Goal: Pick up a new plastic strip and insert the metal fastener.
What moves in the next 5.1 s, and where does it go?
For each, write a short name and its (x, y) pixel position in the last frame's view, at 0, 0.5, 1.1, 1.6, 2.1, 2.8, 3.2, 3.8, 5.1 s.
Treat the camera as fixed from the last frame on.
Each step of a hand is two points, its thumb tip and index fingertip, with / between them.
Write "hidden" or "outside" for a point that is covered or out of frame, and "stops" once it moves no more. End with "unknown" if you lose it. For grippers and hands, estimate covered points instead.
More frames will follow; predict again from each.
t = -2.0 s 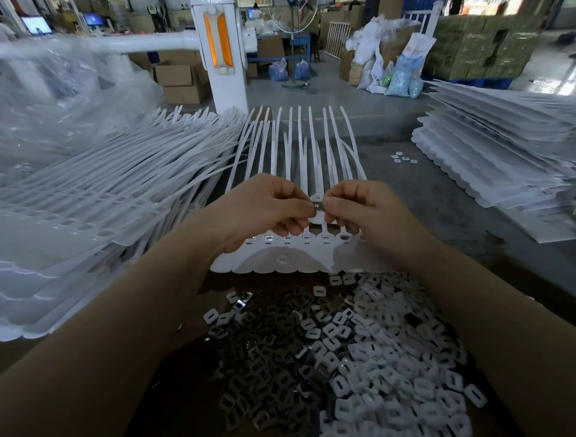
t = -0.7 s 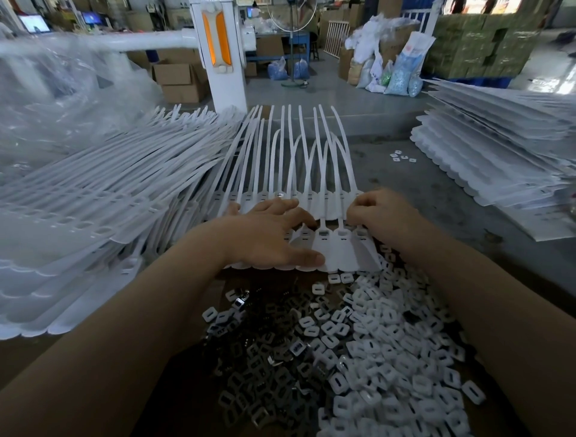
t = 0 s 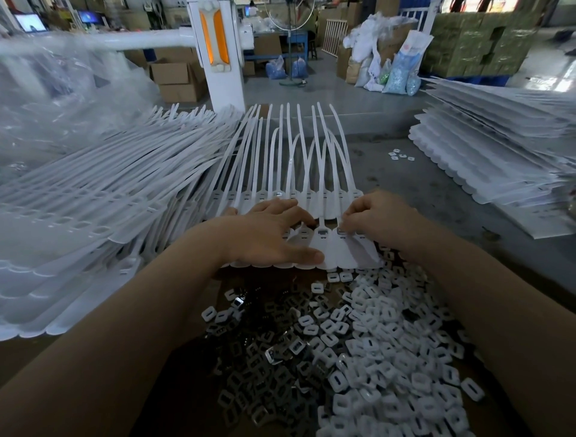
small metal fastener: hidden hidden hidden hidden hidden (330, 217) (346, 210) (346, 211) (359, 231)
left hand: (323, 257)/(317, 220) (322, 259)/(317, 222) (324, 259)/(318, 220) (304, 268)/(315, 217) (306, 265)/(310, 212) (322, 260)/(317, 223) (325, 253)/(318, 225) stops
right hand: (334, 226)/(337, 232) (332, 229)/(337, 232) (330, 218)/(332, 216) (287, 304)/(270, 295) (293, 264)/(295, 263) (329, 212)/(331, 205) (344, 213)/(345, 210) (345, 213)/(343, 209) (356, 235)/(358, 231)

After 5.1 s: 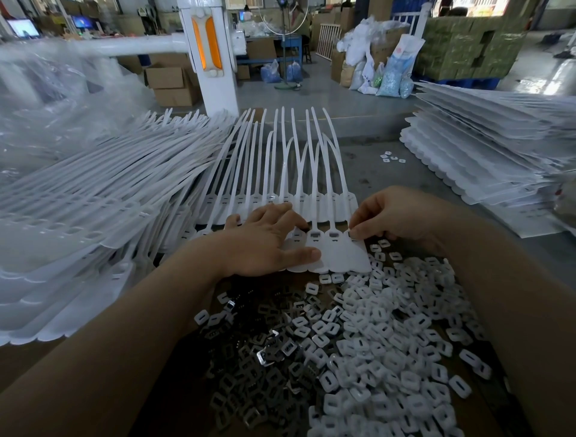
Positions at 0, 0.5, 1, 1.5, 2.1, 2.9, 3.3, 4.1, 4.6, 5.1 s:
small metal fastener: hidden hidden (321, 284) (307, 265) (314, 226) (315, 232) (316, 231) (316, 225) (315, 232) hidden
left hand: (317, 255)/(310, 227) (318, 255)/(310, 227) (312, 247)/(309, 225) (309, 247)/(309, 225) (313, 248)/(310, 221) (314, 250)/(293, 203) (315, 248)/(294, 203) (315, 248)/(294, 203) (316, 248)/(294, 203) (312, 244)/(296, 203)
right hand: (347, 237)/(349, 232) (347, 235)/(349, 232) (319, 283)/(314, 275) (304, 261)/(305, 263) (310, 218)/(314, 222) (309, 220)/(314, 224) (310, 219)/(316, 223) (312, 219)/(314, 217) (310, 224)/(318, 218) (306, 248)/(299, 248)

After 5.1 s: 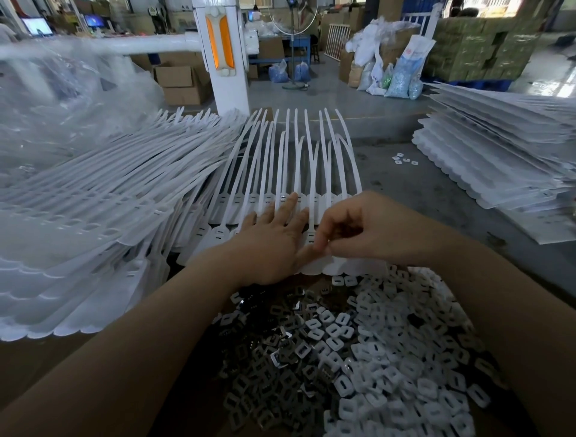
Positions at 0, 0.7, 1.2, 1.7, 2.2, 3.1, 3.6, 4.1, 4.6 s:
small metal fastener: hidden hidden hidden (305, 304) (308, 289) (318, 258) (342, 211) (348, 229) (348, 232)
left hand: (325, 246)/(308, 204) (318, 246)/(309, 205) (320, 248)/(310, 206) (313, 255)/(310, 203) (314, 255)/(310, 203) (313, 229)/(309, 204) stops
right hand: (320, 249)/(313, 249) (316, 316)/(309, 304) (321, 313)/(311, 306) (307, 305)/(295, 300) (307, 286)/(308, 280) (312, 257)/(317, 251) (342, 210)/(340, 208) (350, 225)/(346, 226) (350, 227)/(344, 232)

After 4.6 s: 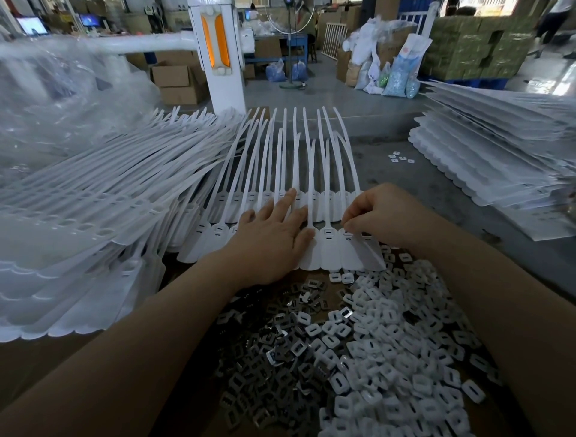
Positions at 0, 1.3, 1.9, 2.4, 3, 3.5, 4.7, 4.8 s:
small metal fastener: hidden hidden hidden (300, 305) (317, 222) (336, 213) (348, 212) (345, 214)
left hand: (310, 228)/(306, 204) (310, 228)/(306, 202) (309, 239)/(306, 202) (310, 240)/(306, 202) (311, 228)/(308, 203) (311, 229)/(307, 204) (328, 215)/(328, 197) (337, 212)/(337, 203)
right hand: (346, 225)/(340, 230) (342, 225)/(339, 222) (300, 318)/(283, 311) (297, 299)/(296, 297) (318, 223)/(314, 217) (335, 211)/(338, 210) (347, 219)/(346, 208) (344, 221)/(343, 208)

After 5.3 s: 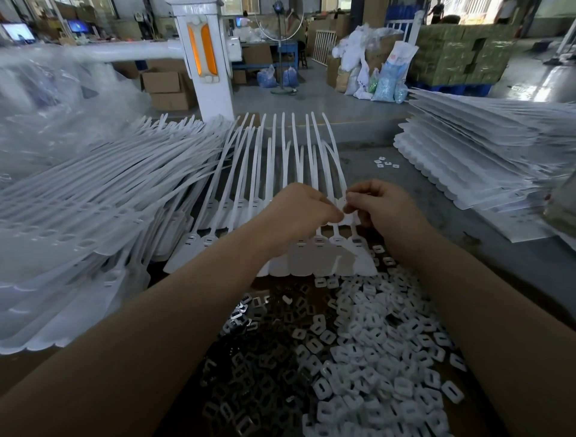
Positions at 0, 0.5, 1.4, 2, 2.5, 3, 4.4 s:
white plastic seal strip: (280, 233) (280, 233) (280, 233) (281, 233) (280, 233) (282, 233) (285, 193)
small metal fastener: (344, 212) (355, 237) hidden hidden hidden hidden hidden
left hand: (343, 216)/(340, 217) (362, 233)/(348, 232) (352, 229)/(365, 232) (338, 242)/(366, 227) (261, 296)/(285, 234) (260, 294)/(285, 235) (255, 266)/(282, 196)
right hand: (347, 195)/(345, 194) (354, 190)/(351, 188) (355, 189)/(352, 186) (352, 191)/(348, 188) (352, 191)/(350, 189) (348, 191)/(340, 186) (373, 181)/(362, 188)

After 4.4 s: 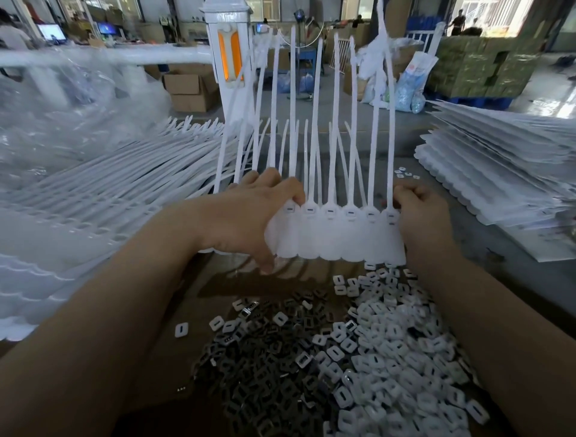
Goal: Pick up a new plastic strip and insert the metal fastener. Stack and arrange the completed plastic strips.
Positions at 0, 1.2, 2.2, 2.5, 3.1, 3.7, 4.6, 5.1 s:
white plastic seal strip: (308, 200) (300, 193) (297, 192) stops
white plastic seal strip: hidden (100, 198) (100, 198) (97, 199) (101, 197) (90, 199) (176, 164) (236, 178)
left hand: (277, 271)/(307, 203) (295, 232)/(299, 202) (189, 196)/(178, 178) (179, 195)/(186, 196) (201, 179)/(188, 169) (177, 199)/(166, 197) (285, 119)/(262, 99) (334, 154)/(317, 116)
right hand: (397, 193)/(385, 198) (338, 210)/(350, 198) (337, 224)/(327, 217) (338, 225)/(328, 218) (338, 224)/(327, 216) (338, 226)/(326, 218) (338, 193)/(318, 218) (322, 204)/(315, 218)

